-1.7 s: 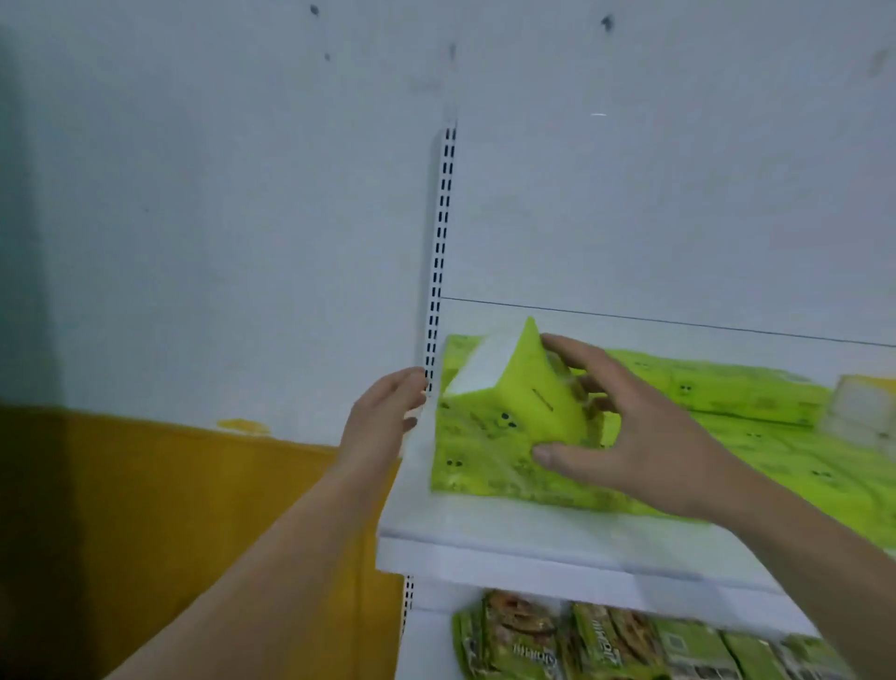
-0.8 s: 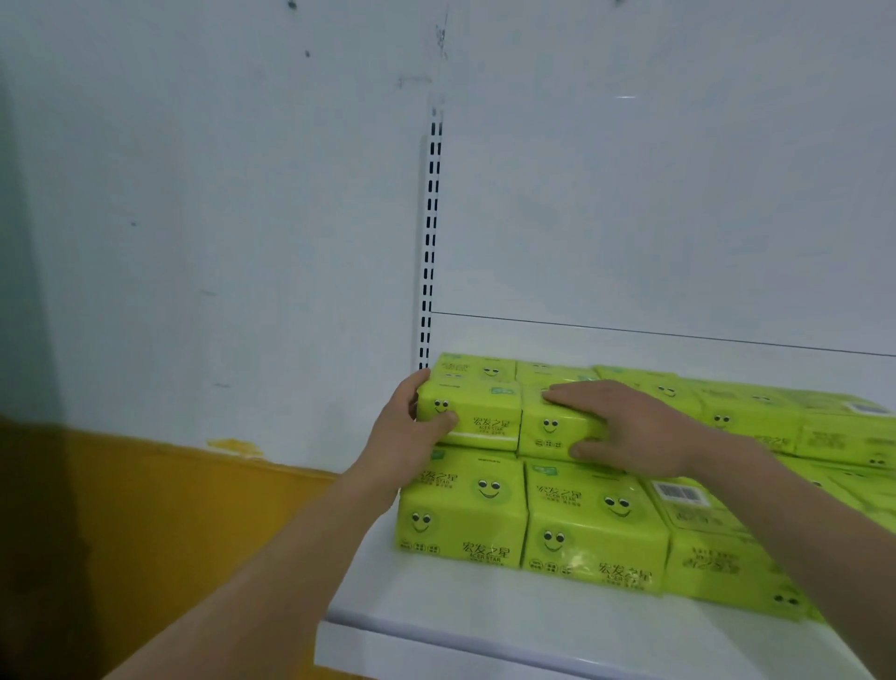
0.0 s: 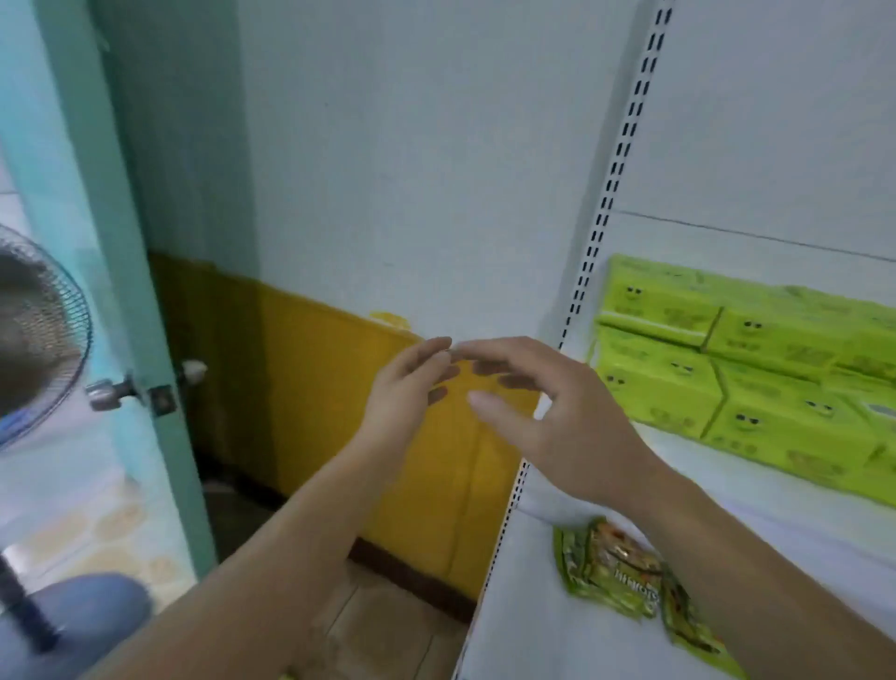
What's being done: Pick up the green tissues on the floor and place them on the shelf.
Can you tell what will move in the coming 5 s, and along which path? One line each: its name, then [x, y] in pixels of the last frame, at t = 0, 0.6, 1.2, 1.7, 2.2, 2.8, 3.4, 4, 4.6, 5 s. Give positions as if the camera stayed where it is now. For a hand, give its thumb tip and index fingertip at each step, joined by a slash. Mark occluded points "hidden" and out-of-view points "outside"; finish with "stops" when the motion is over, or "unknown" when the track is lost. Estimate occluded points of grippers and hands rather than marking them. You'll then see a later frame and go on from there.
green tissue pack: hidden outside outside outside outside outside outside outside [873, 360] [881, 350]
left hand: [446, 356]/[453, 342] outside outside outside outside [350, 636]/[372, 619] [787, 360]/[805, 339] [838, 341]/[845, 291] [833, 348]/[838, 305] [770, 324]/[783, 287]
right hand: [471, 395]/[453, 354] outside outside outside outside outside/[490, 643] outside outside outside/[862, 306] [813, 339]/[800, 267]

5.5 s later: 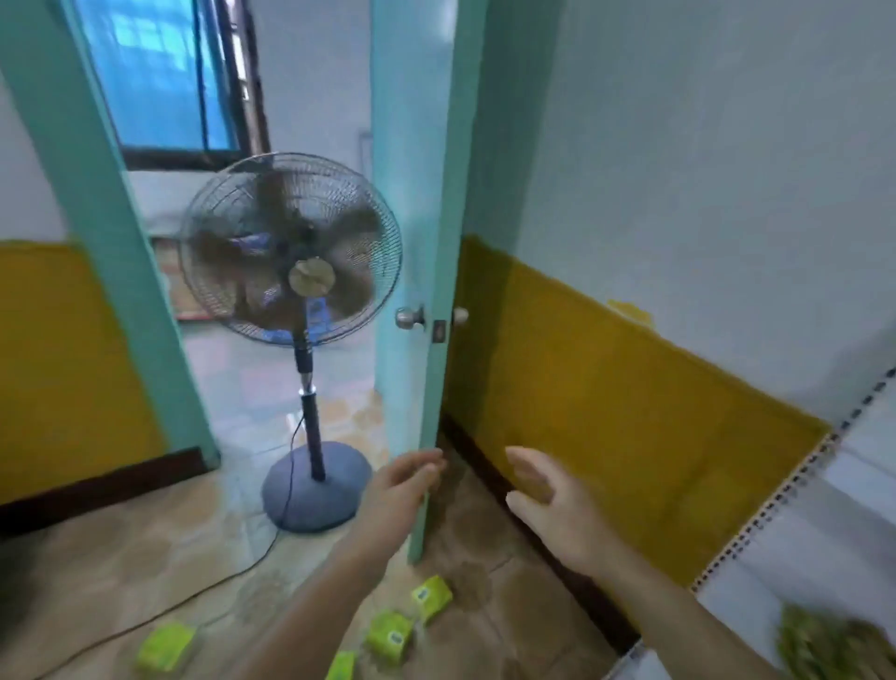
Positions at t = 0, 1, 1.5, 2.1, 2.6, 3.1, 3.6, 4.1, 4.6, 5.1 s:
left hand: [436, 470]/[449, 459] outside outside outside [479, 582]/[500, 576] outside unknown
right hand: [506, 492]/[499, 449] outside outside outside/[351, 652] outside/[585, 627] unknown

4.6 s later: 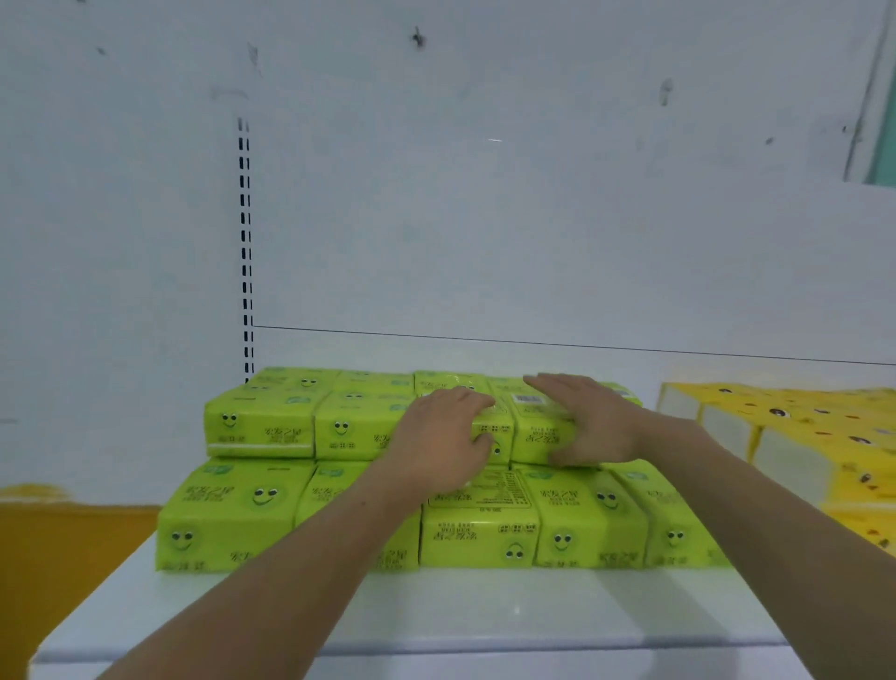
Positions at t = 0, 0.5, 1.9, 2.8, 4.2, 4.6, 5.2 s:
green tissue pack: outside outside outside hidden hidden [749, 584] [679, 417]
left hand: [492, 424]/[495, 387] outside/[178, 654] unknown
right hand: [544, 455]/[526, 372] [288, 632]/[264, 561] unknown

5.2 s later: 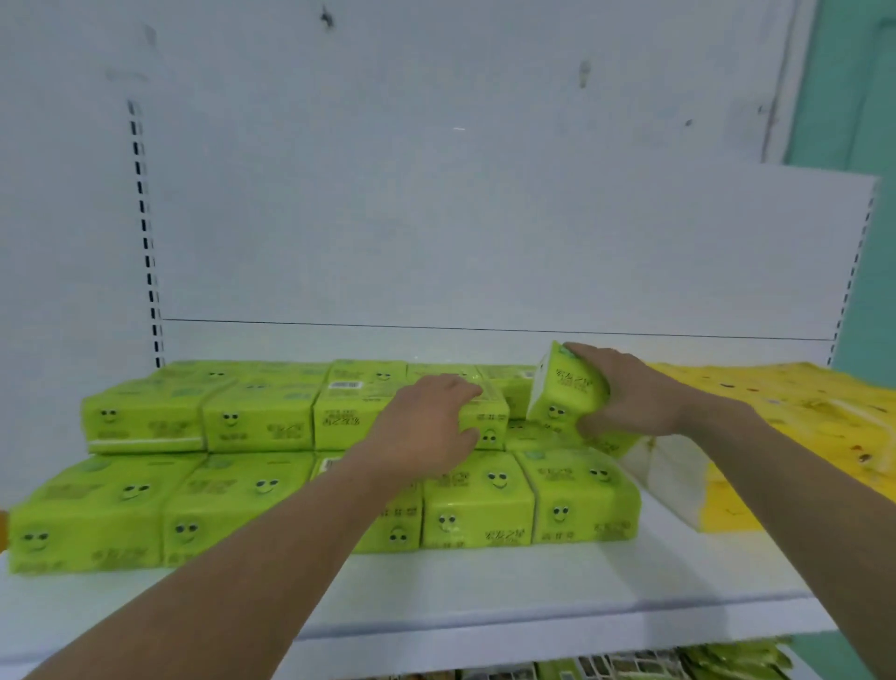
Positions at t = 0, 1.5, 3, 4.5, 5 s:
green tissue pack: [577, 395] hidden hidden hidden [548, 416]
left hand: [477, 423]/[480, 376] outside unknown
right hand: [578, 428]/[565, 339] outside unknown

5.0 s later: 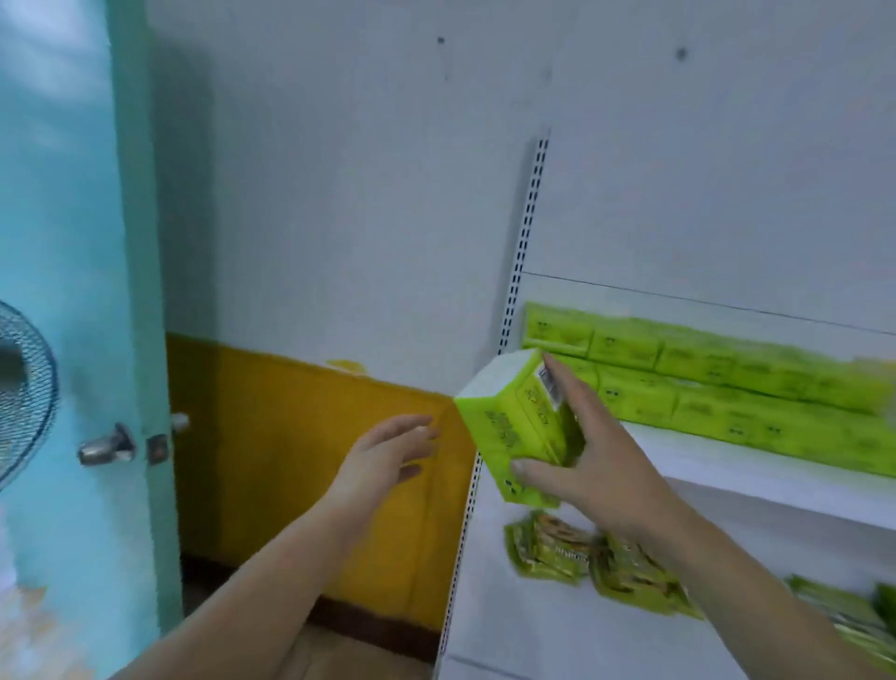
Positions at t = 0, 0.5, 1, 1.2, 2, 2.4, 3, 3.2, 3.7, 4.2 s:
green tissue pack: [518, 423] [576, 331] [557, 342] stops
left hand: [428, 431]/[437, 418] [509, 330]/[510, 334] [520, 328]/[541, 341] [524, 315]/[538, 334] [475, 330]/[489, 346] [224, 522]/[261, 533] outside unknown
right hand: [511, 462]/[546, 347] [582, 356]/[574, 286] [567, 360]/[542, 312] [564, 363]/[540, 312] [528, 355]/[511, 308] [305, 526]/[278, 490] outside outside outside outside

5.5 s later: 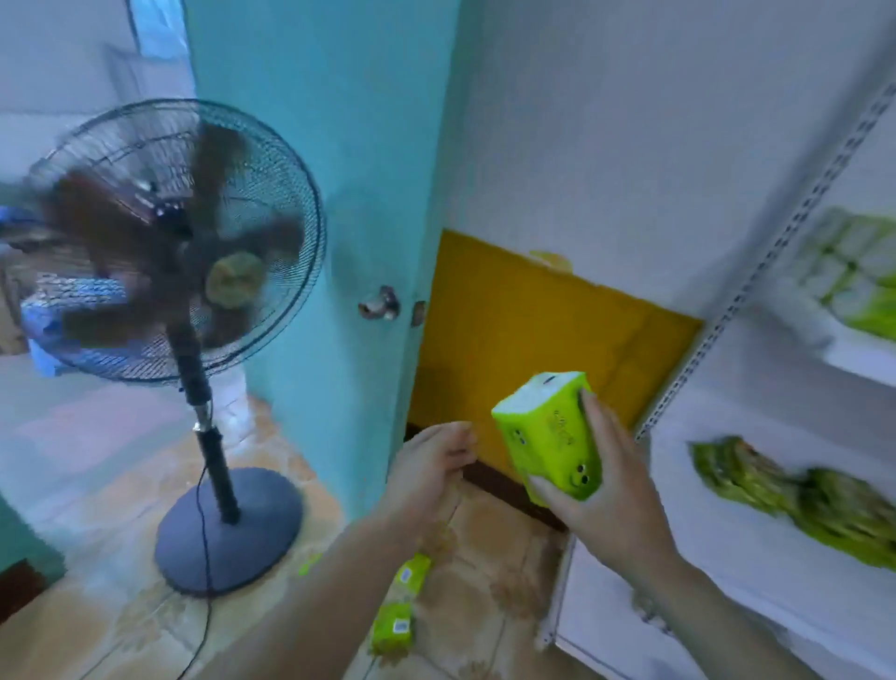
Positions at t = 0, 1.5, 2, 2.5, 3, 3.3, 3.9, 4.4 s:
green tissue pack: [550, 435] outside outside outside hidden hidden hidden hidden
green tissue pack: [393, 625] [393, 625] [393, 625] [393, 625] [393, 625] [393, 625] [382, 625] [411, 631]
left hand: [462, 430]/[477, 430] outside outside [735, 346]/[736, 330] [497, 510]/[504, 499] [428, 557]/[431, 549] [374, 630]/[374, 625] [397, 625]/[398, 620]
right hand: [530, 476]/[584, 383] outside outside [863, 384]/[831, 339] [559, 542]/[546, 520] [468, 590]/[460, 569] [380, 655]/[373, 603] [415, 645]/[410, 599]

